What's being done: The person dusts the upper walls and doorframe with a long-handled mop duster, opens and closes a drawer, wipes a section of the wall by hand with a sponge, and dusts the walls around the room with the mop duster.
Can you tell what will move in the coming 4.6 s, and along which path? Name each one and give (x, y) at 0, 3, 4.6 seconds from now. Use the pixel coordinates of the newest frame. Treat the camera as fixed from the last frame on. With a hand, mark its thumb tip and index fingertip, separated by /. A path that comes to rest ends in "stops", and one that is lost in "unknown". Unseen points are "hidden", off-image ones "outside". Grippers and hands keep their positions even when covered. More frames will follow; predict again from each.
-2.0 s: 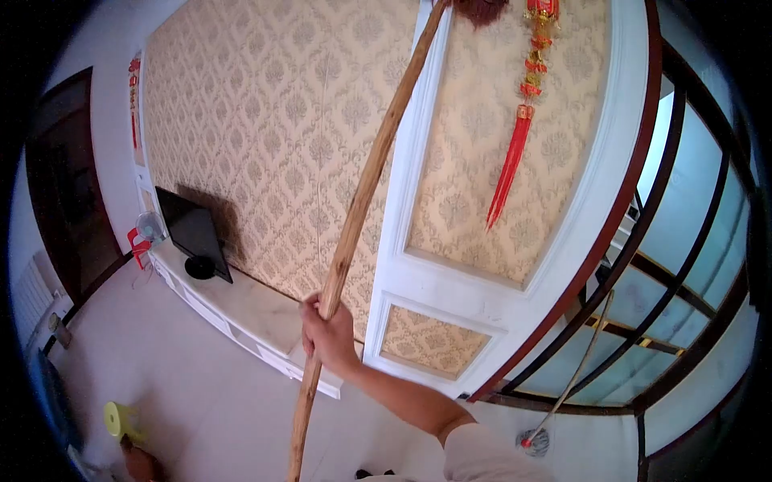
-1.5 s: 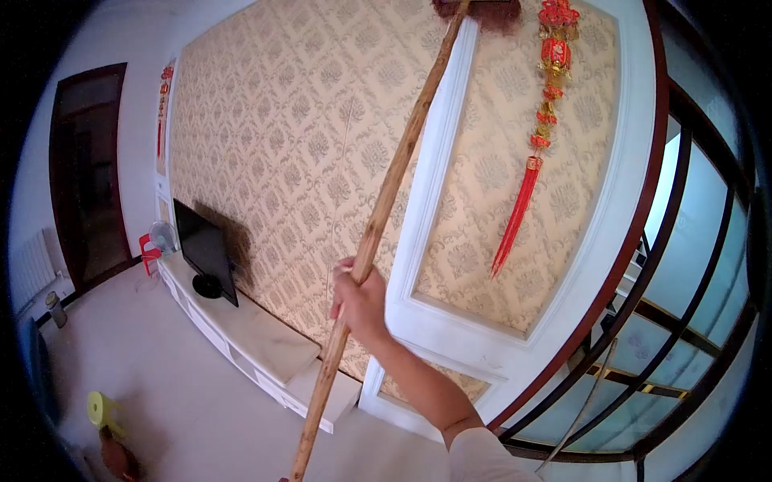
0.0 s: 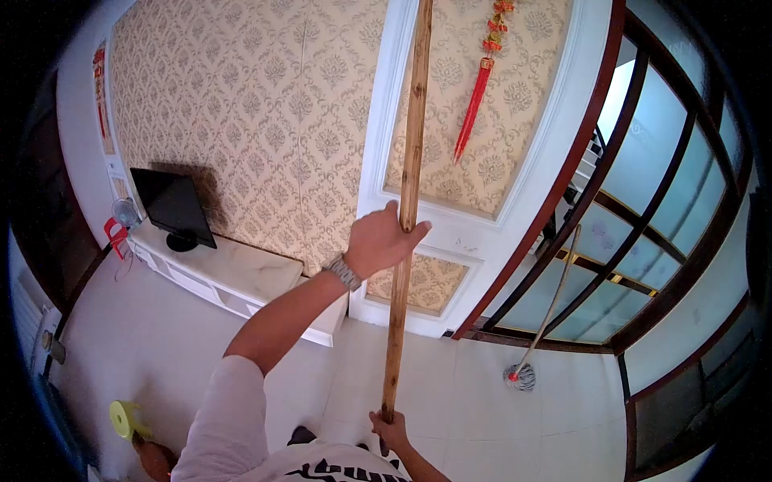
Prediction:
long wooden-handled mop duster: (413, 169) (416, 212) (369, 344)
left hand: (423, 228)/(393, 222) (404, 274)/(394, 273) (380, 402)/(377, 405)
right hand: (370, 415)/(377, 424) outside outside

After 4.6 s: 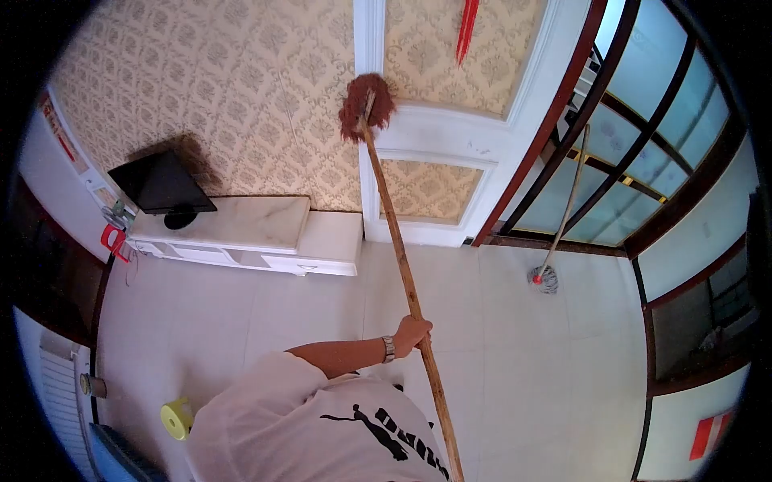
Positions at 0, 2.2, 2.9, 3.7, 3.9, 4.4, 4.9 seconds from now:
long wooden-handled mop duster: (404, 265) hidden outside outside (550, 4) (520, 6) (537, 15)

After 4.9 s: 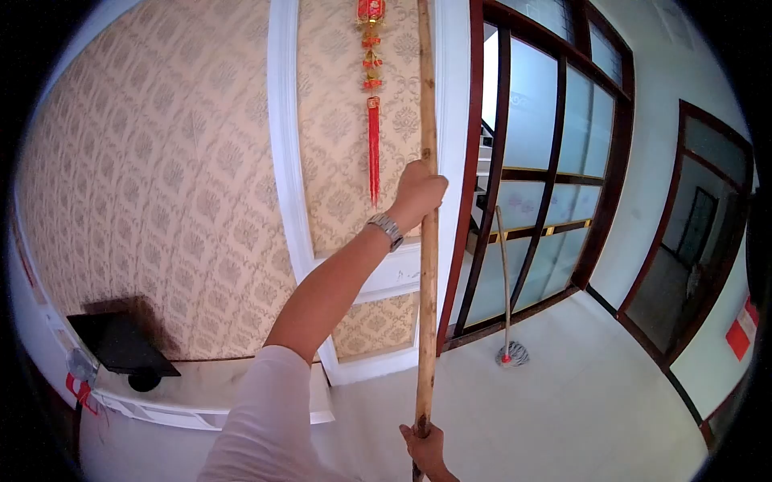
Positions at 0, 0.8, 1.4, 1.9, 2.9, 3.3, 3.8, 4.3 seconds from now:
long wooden-handled mop duster: (428, 157) (432, 199) (459, 247) (488, 276) (497, 345) (496, 346) (489, 360) (485, 371)
left hand: (441, 181)/(435, 186) (443, 228)/(443, 234) (478, 280)/(465, 281) (509, 306)/(501, 312) (499, 377)/(471, 358) (499, 386)/(469, 366) (491, 404)/(464, 387) (489, 411)/(460, 398)
right hand: (402, 428)/(412, 437) (410, 454)/(420, 465) outside outside outside outside outside outside

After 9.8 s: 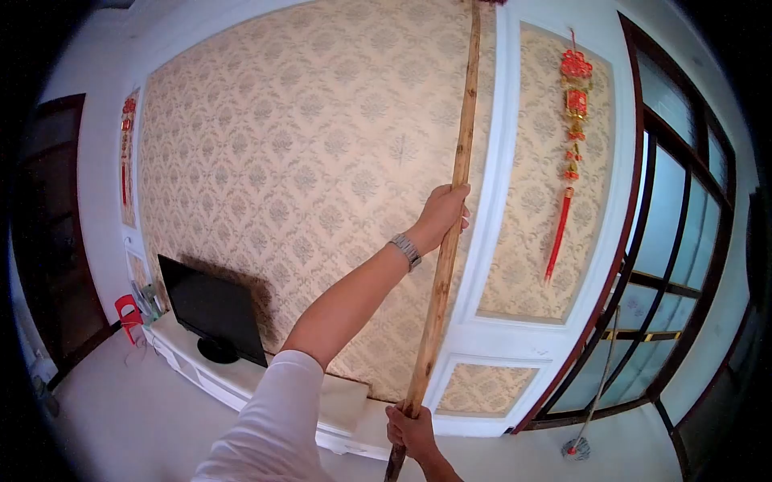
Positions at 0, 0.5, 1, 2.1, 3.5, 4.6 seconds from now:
long wooden-handled mop duster: (460, 181) (347, 155) (322, 174) (403, 164) (291, 162) (458, 195)
left hand: (467, 184)/(467, 201) (353, 157)/(355, 173) (328, 176)/(332, 190) (414, 168)/(412, 186) (299, 161)/(303, 175) (471, 212)/(464, 221)
right hand: (389, 410)/(396, 416) (288, 361)/(294, 371) (326, 379)/(339, 391) (336, 387)/(343, 393) (303, 361)/(315, 368) (392, 421)/(397, 426)

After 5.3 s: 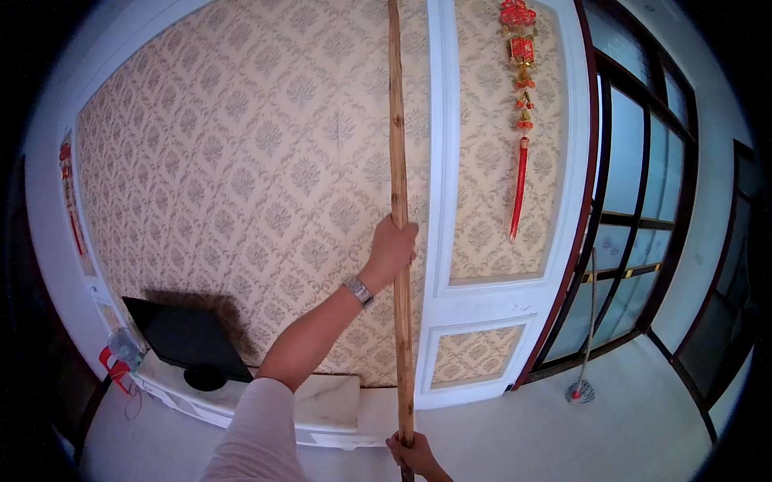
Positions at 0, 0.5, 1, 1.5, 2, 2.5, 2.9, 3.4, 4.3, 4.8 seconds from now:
long wooden-handled mop duster: (399, 199) (414, 240) (421, 278) (403, 280) (400, 269) (401, 324) (401, 326) (405, 308) (359, 282) (348, 275)
left hand: (417, 226)/(409, 232) (430, 315)/(427, 316) (447, 415)/(442, 415) (412, 423)/(407, 423) outside (141, 366)/(143, 363) unknown
right hand: (388, 441)/(395, 447) (404, 472)/outside outside outside (360, 447)/(367, 454) outside outside outside outside outside

